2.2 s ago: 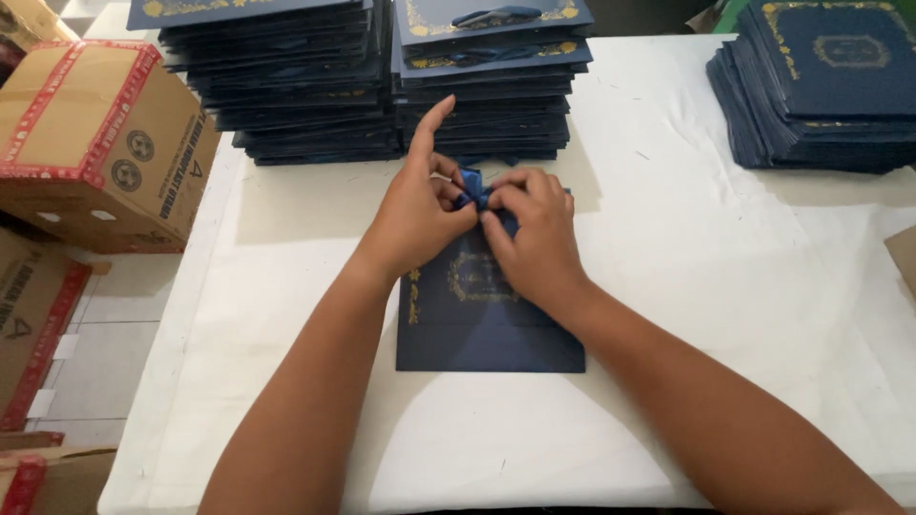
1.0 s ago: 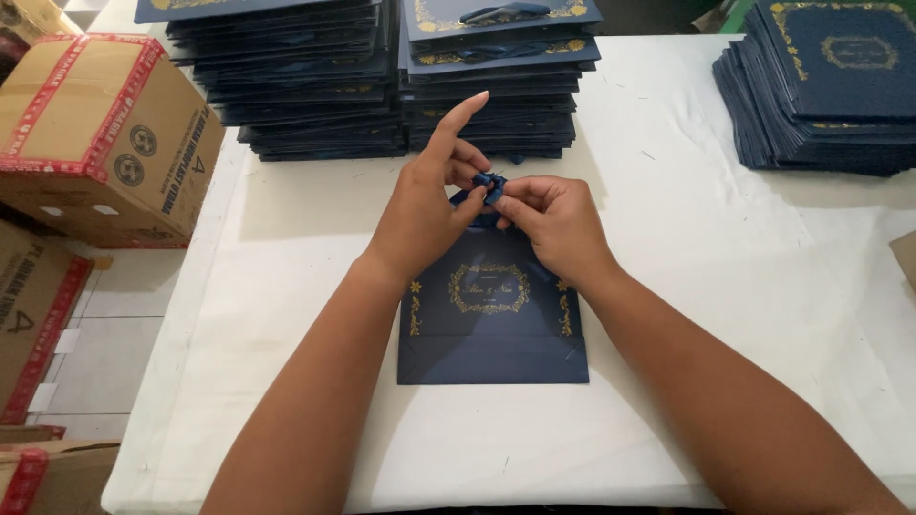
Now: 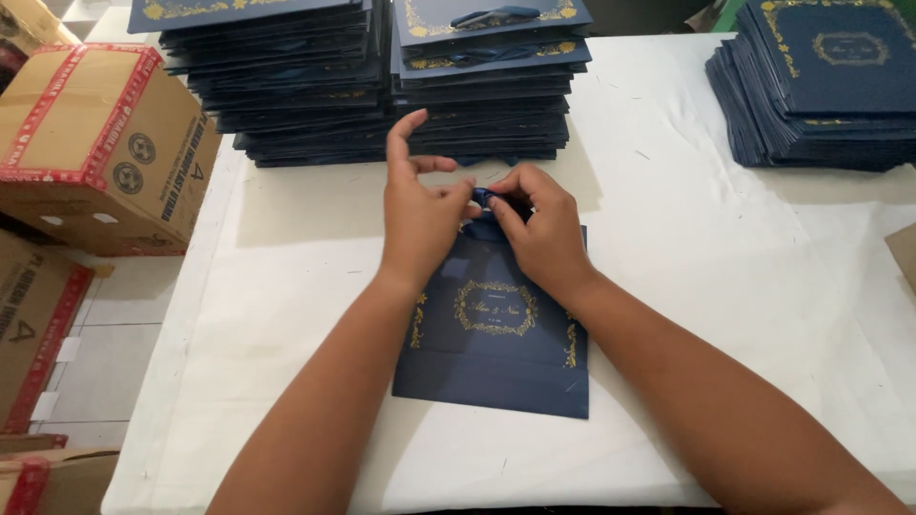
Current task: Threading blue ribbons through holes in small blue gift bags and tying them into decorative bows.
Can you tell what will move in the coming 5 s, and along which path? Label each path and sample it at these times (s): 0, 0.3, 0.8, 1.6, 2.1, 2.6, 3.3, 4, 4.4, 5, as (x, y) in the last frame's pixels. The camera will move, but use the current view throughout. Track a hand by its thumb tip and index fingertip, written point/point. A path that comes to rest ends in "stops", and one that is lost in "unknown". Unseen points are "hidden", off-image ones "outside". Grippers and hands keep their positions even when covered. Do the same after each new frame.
navy gift bag with gold print: (494, 312) (495, 313) (498, 311) (502, 314) (503, 315) (496, 320) (502, 323) (499, 341) stops
blue satin ribbon: (482, 200) (488, 198) (495, 197) (500, 192) (499, 207) (480, 221) (497, 208) (476, 235) (468, 241) (473, 224)
left hand: (466, 184)/(417, 116) (480, 184)/(436, 120) (487, 182)/(439, 128) (495, 183)/(509, 163) (496, 200)/(493, 184) (468, 219)/(476, 215) (494, 221)/(497, 208) (475, 229)/(482, 224) (466, 232)/(474, 229) (466, 206)/(470, 204)
right hand: (493, 197)/(495, 194) (495, 192)/(497, 189) (499, 190)/(503, 187) (505, 189)/(507, 177) (501, 189)/(509, 185) (485, 215)/(487, 208) (507, 198)/(500, 191) (485, 226)/(487, 219) (469, 230)/(474, 231) (476, 218)/(488, 209)

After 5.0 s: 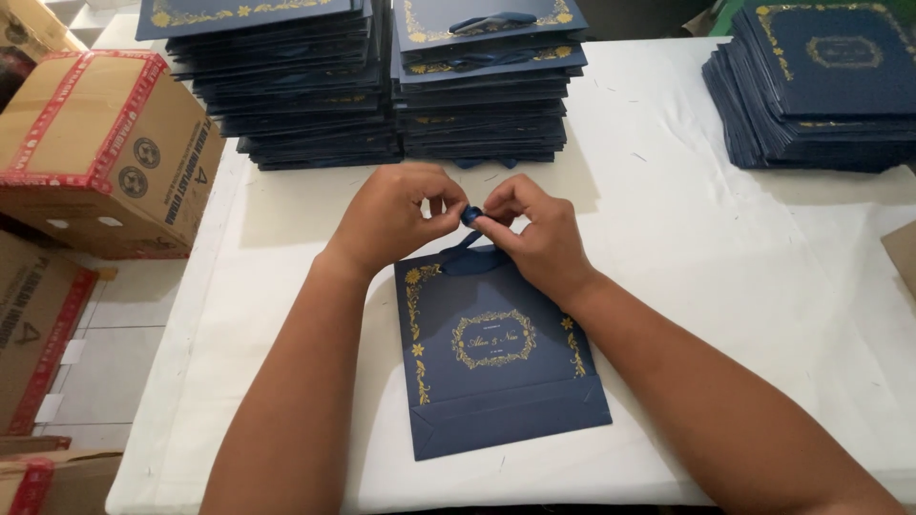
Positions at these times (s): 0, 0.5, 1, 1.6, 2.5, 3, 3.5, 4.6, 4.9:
blue satin ribbon: (471, 225) (478, 228) (476, 226) (471, 223) (465, 227) (469, 224) (471, 214) (492, 202) (490, 202)
left hand: (464, 206)/(468, 205) (472, 208)/(480, 211) (470, 211)/(475, 206) (467, 204)/(476, 209) (459, 201)/(464, 213) (459, 181)/(472, 198) (464, 198)/(468, 195) (502, 206)/(502, 221) (492, 201)/(497, 224)
right hand: (474, 218)/(486, 209) (484, 214)/(481, 207) (490, 212)/(486, 211) (482, 218)/(480, 218) (473, 225)/(472, 231) (473, 220)/(488, 212) (476, 214)/(479, 201) (502, 185)/(502, 177) (502, 178)/(502, 183)

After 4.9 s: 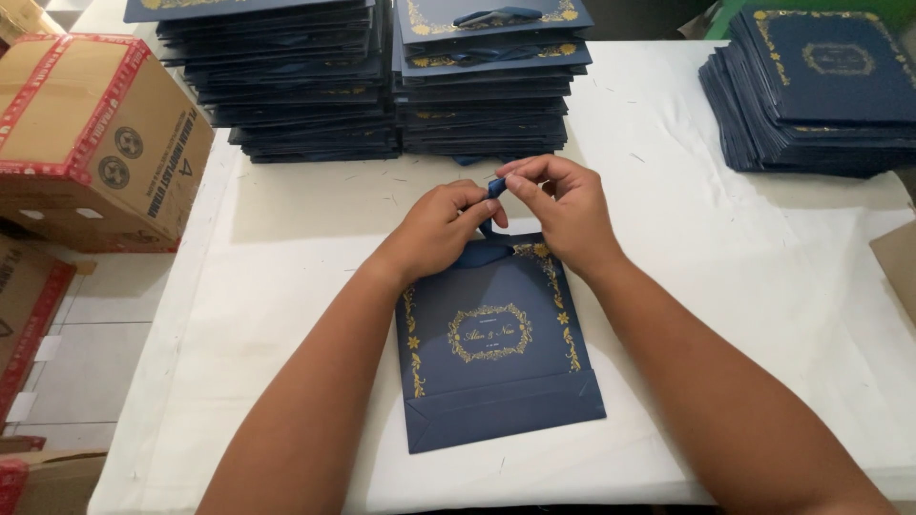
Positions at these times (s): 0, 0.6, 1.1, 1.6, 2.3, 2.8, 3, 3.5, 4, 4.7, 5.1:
navy gift bag with gold print: (492, 338) (494, 338) (493, 338) (494, 339) (493, 339) (494, 337) (506, 331) (617, 384) (639, 485) (639, 387) (584, 335)
blue satin ribbon: (494, 200) (503, 221) (497, 207) (507, 208) (511, 212) (508, 200) (523, 187) (717, 299) (639, 451) (656, 376) hidden
left hand: (496, 200)/(500, 223) (508, 218)/(503, 239) (502, 210)/(502, 235) (509, 208)/(507, 233) (508, 212)/(512, 231) (510, 203)/(514, 214) (467, 210)/(468, 230) (558, 454)/(557, 426) outside (513, 443)/(556, 454) (457, 263)/(454, 218)
right hand: (507, 176)/(506, 181) (494, 209)/(498, 204) (507, 193)/(505, 179) (491, 211)/(489, 181) (504, 209)/(508, 198) (515, 192)/(514, 180) (540, 157)/(539, 149) (737, 201)/(894, 81) outside/(717, 471) (719, 426)/(715, 397) (533, 441)/(569, 362)

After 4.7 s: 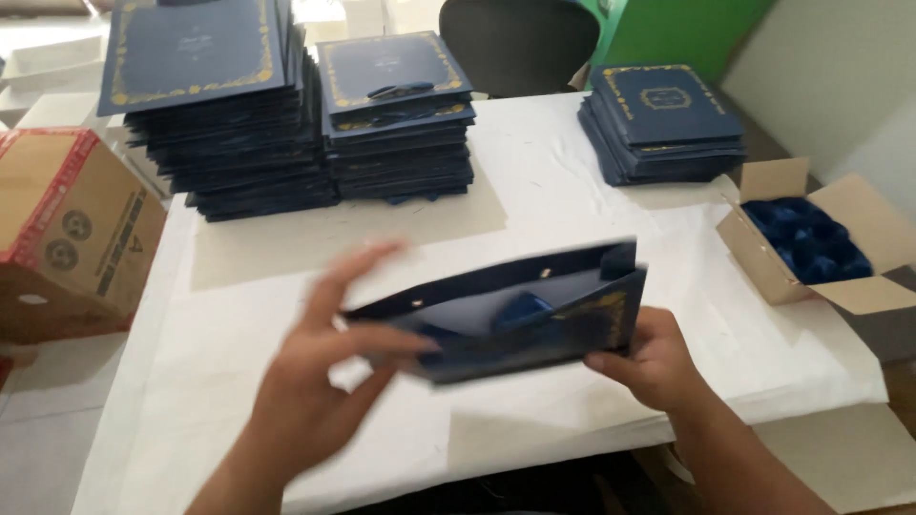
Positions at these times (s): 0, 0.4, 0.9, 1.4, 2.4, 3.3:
navy gift bag with gold print: (508, 322) (490, 311) (478, 340) (471, 345) stops
left hand: (402, 350)/(429, 349) (371, 255)/(364, 222) (469, 333)/(468, 263) (462, 342)/(469, 271) stops
right hand: (587, 356)/(586, 338) (460, 404)/(481, 334) (573, 179)/(592, 156) (769, 227)/(771, 211) (770, 220)/(776, 217) (697, 128)/(683, 127)

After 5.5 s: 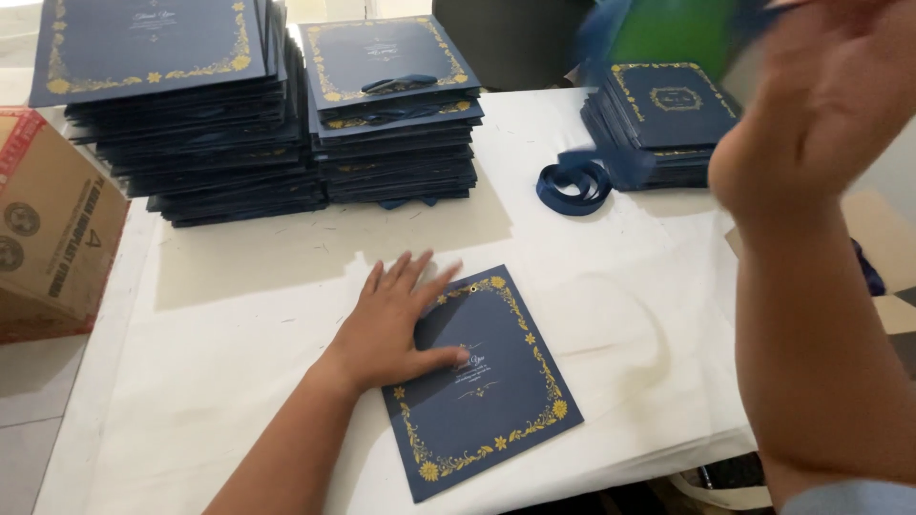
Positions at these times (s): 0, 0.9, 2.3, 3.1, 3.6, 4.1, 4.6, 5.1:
blue satin ribbon: hidden (552, 258) (587, 302) (589, 311) (592, 308) (594, 312) stops
left hand: (470, 357)/(462, 267) (439, 293)/(436, 303) (439, 283)/(416, 235) (436, 286)/(440, 276) (432, 283)/(436, 278) (433, 281)/(438, 275) (433, 284)/(437, 275) (434, 290)/(442, 281)

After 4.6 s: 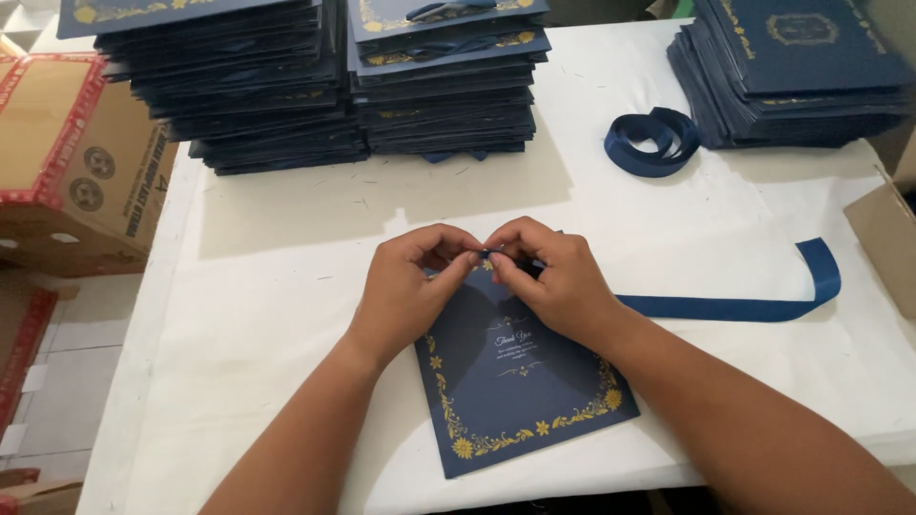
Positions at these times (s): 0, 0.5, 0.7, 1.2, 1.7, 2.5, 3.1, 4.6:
navy gift bag with gold print: (518, 349) (518, 349) (518, 349) (517, 348) (495, 388) (501, 412) (497, 408) (484, 393)
blue satin ribbon: (666, 306) (664, 309) (664, 314) (679, 311) (670, 311) (666, 312) (676, 314) (636, 304)
left hand: (477, 256)/(481, 245) (477, 262)/(487, 253) (480, 265)/(487, 257) (489, 274)/(477, 228) (458, 313)/(451, 301) (460, 335)/(459, 324) (461, 304)/(489, 285) (401, 241)/(397, 201)
right hand: (493, 256)/(487, 251) (494, 255)/(493, 263) (493, 251)/(484, 256) (516, 222)/(513, 225) (499, 274)/(511, 281) (496, 297)/(504, 306) (498, 307)/(507, 307) (489, 316)/(489, 292)

